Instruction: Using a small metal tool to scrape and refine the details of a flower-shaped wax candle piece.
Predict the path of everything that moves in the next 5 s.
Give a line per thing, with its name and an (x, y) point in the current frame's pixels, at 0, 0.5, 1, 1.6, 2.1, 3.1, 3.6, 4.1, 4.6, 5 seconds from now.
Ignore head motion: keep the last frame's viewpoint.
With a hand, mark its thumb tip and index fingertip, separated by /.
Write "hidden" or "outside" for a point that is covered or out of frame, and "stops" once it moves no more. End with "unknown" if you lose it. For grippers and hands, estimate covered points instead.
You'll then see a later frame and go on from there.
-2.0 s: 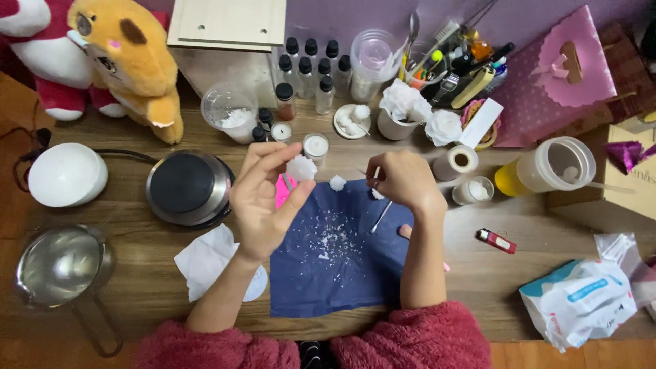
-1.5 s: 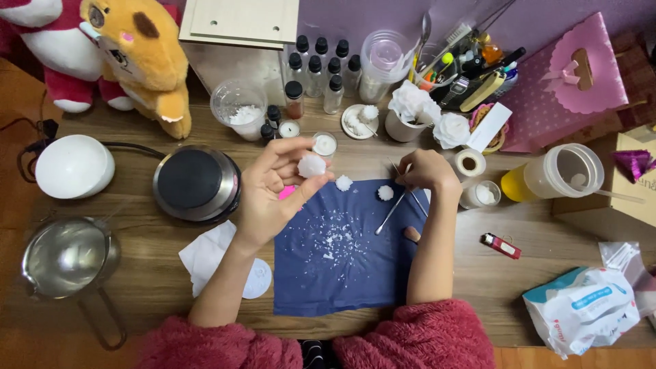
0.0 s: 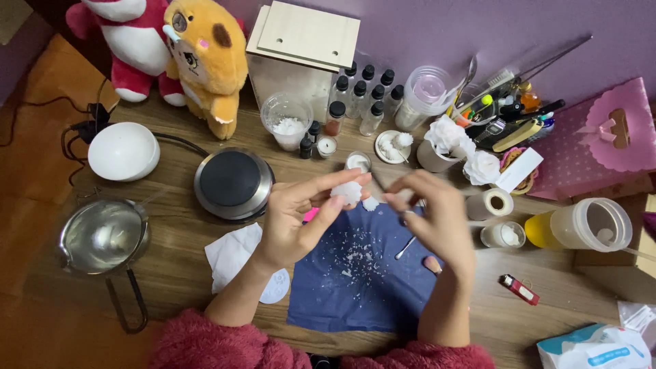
white wax flower piece: (346, 192) (365, 215) (367, 222) (364, 225) (365, 228) (371, 220) (377, 213) (375, 205) stops
flat metal scraping blade: (377, 181) (398, 208) (399, 209) (398, 217) (396, 221) (402, 217) (407, 212) (404, 208) (408, 206) (403, 207)
left hand: (344, 197)/(361, 171) (366, 232)/(378, 197) (367, 238)/(384, 202) (364, 239)/(380, 208) (364, 244)/(384, 213) (375, 238)/(384, 209) (386, 225)/(389, 202) (389, 215)/(384, 196) (373, 215)/(381, 200) (374, 212)/(378, 198)
right hand: (381, 200)/(386, 197) (421, 204)/(420, 206) (419, 203)/(416, 206) (414, 208)/(412, 217) (412, 210)/(410, 219) (413, 208)/(413, 218) (415, 206)/(414, 215) (412, 202)/(411, 214) (416, 199)/(415, 210) (409, 205)/(406, 217)

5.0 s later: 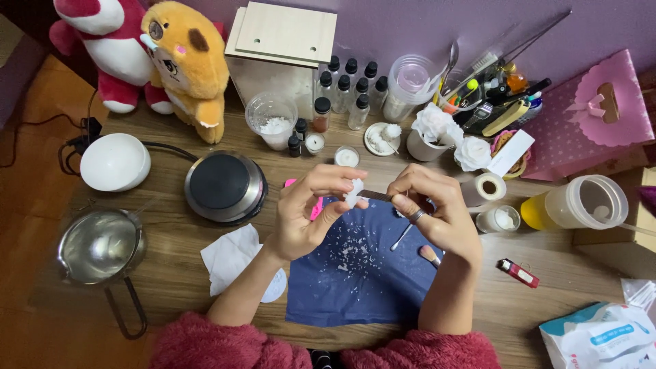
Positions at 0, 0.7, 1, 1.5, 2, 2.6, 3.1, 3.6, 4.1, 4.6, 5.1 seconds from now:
white wax flower piece: (354, 192) (358, 195) (358, 198) (354, 198) (353, 197) (353, 193) (339, 190) (334, 190) (339, 203) (350, 197) (371, 208)
flat metal scraping blade: (376, 195) (388, 191) (384, 197) (379, 199) (376, 200) (373, 202) (378, 199) (356, 201) (337, 203) (320, 204) (320, 204)
left hand: (352, 202)/(356, 188) (355, 207)/(351, 192) (357, 210)/(353, 193) (359, 213)/(350, 189) (359, 212)/(350, 195) (355, 204)/(353, 200) (344, 196)/(340, 196) (332, 207)/(331, 182) (329, 193)/(341, 189) (338, 199)/(352, 193) (365, 213)/(373, 179)
right hand: (390, 194)/(388, 206) (406, 190)/(403, 199) (398, 194)/(398, 204) (391, 196)/(389, 208) (388, 198)/(387, 210) (381, 201)/(383, 216) (386, 205)/(385, 215) (335, 203)/(339, 190) (320, 202)/(321, 193) (355, 180)/(359, 179) (373, 210)/(377, 201)

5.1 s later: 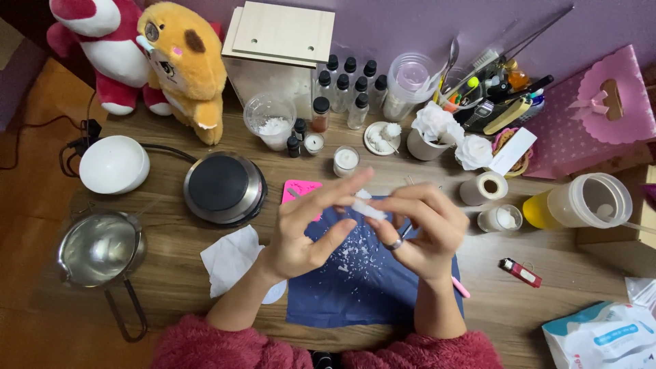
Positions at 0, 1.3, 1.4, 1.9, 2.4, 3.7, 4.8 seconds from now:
white wax flower piece: (368, 210) (367, 216) (366, 213) (371, 214) (366, 195) (343, 160) (400, 119)
left hand: (361, 216)/(369, 182) (373, 220)/(377, 202) (371, 221)/(374, 199) (368, 218)/(378, 198) (364, 212)/(368, 165) (340, 163)/(353, 142) (328, 172)/(327, 144)
right hand: (369, 213)/(374, 204) (371, 208)/(379, 205) (384, 204)/(386, 204) (375, 207)/(382, 206) (369, 220)/(370, 186) (341, 173)/(345, 155) (393, 130)/(394, 111)

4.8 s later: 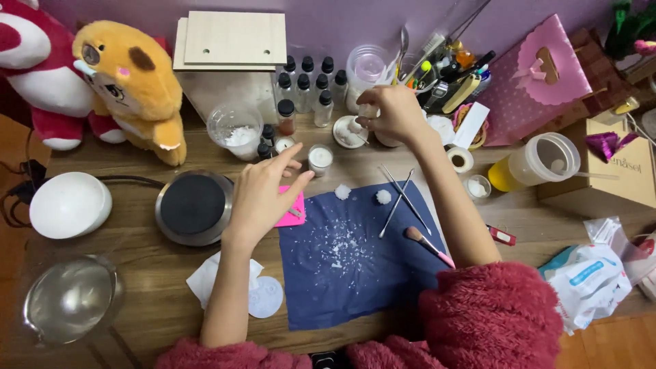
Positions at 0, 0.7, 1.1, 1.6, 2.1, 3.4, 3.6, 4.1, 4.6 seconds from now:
white wax flower piece: (367, 111) (359, 112) (364, 116) (363, 121) hidden (369, 176) (354, 173) (318, 169) (324, 195)
thin pointed metal tweezers: (408, 202) (408, 202) (408, 202) (408, 202) hidden hidden hidden (408, 203) (380, 196)
left hand: (310, 173)/(303, 146) (313, 179)/(310, 151) (313, 185)/(312, 158) (313, 191)/(312, 162) (307, 189)/(314, 163) (343, 189)/(343, 156) (353, 178)/(360, 157) (318, 173)/(326, 158) (351, 196)/(356, 197)
right hand: (363, 122)/(361, 103) (357, 124)/(352, 105) (366, 127)/(361, 111) (368, 127)/(364, 113) (349, 186)/(355, 173) (364, 192)/(364, 167) (357, 188)/(354, 156) (400, 192)/(406, 187) (382, 207)/(376, 213)

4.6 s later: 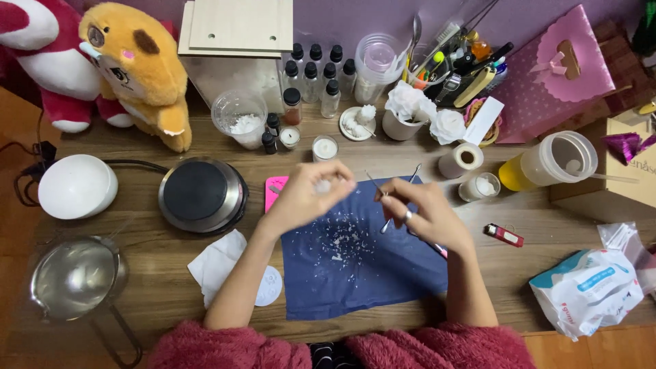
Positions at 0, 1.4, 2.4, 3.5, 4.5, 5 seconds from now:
white wax flower piece: (323, 186) (325, 222) (323, 228) (322, 222) (325, 232) (324, 238)
thin pointed metal tweezers: (381, 190) (379, 214) (382, 222) (381, 215) (384, 222) (389, 232)
left hand: (351, 188)/(356, 189) (352, 202)/(364, 200) (358, 211)/(369, 210) (356, 205)/(366, 204) (362, 213)/(374, 211) (363, 221)/(376, 222)
right hand: (383, 200)/(377, 207) (393, 220)/(384, 219) (397, 226)/(387, 223) (412, 225)/(389, 212) (411, 225)/(394, 219) (413, 236)/(389, 231)

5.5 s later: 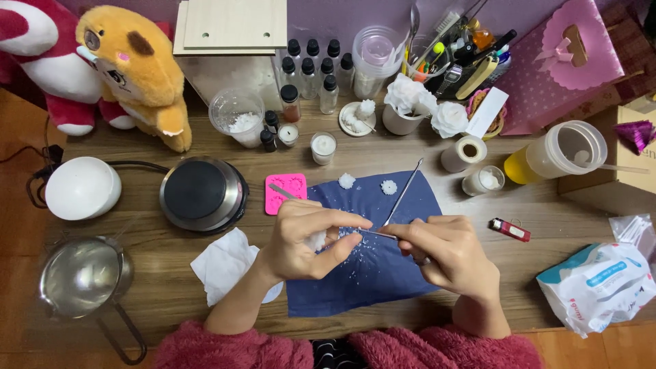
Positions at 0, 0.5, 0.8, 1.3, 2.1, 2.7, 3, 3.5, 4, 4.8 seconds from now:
white wax flower piece: (317, 240) (323, 238) (311, 237) (318, 247) (310, 217) (305, 198) (302, 204) hidden hidden hidden
thin pointed metal tweezers: (381, 235) (383, 232) (390, 241) (385, 238) (375, 202) (372, 195) (367, 198) (292, 196) (245, 194) (258, 196)
left hand: (359, 232)/(369, 226) (355, 221)/(364, 227) (351, 223)/(352, 232) (362, 240)/(366, 236) (349, 204)/(350, 219) (341, 189)/(346, 184) (338, 194)/(343, 204) (369, 247)/(361, 245) (368, 246)/(367, 230) (367, 231)/(369, 218)
right hand: (405, 238)/(384, 233) (409, 235)/(393, 233) (415, 241)/(397, 240) (409, 235)/(400, 235) (399, 197)/(393, 201) (396, 190)/(390, 197) (384, 191)/(382, 195) (288, 212)/(283, 197) (267, 208)/(256, 201) (274, 208)/(262, 200)

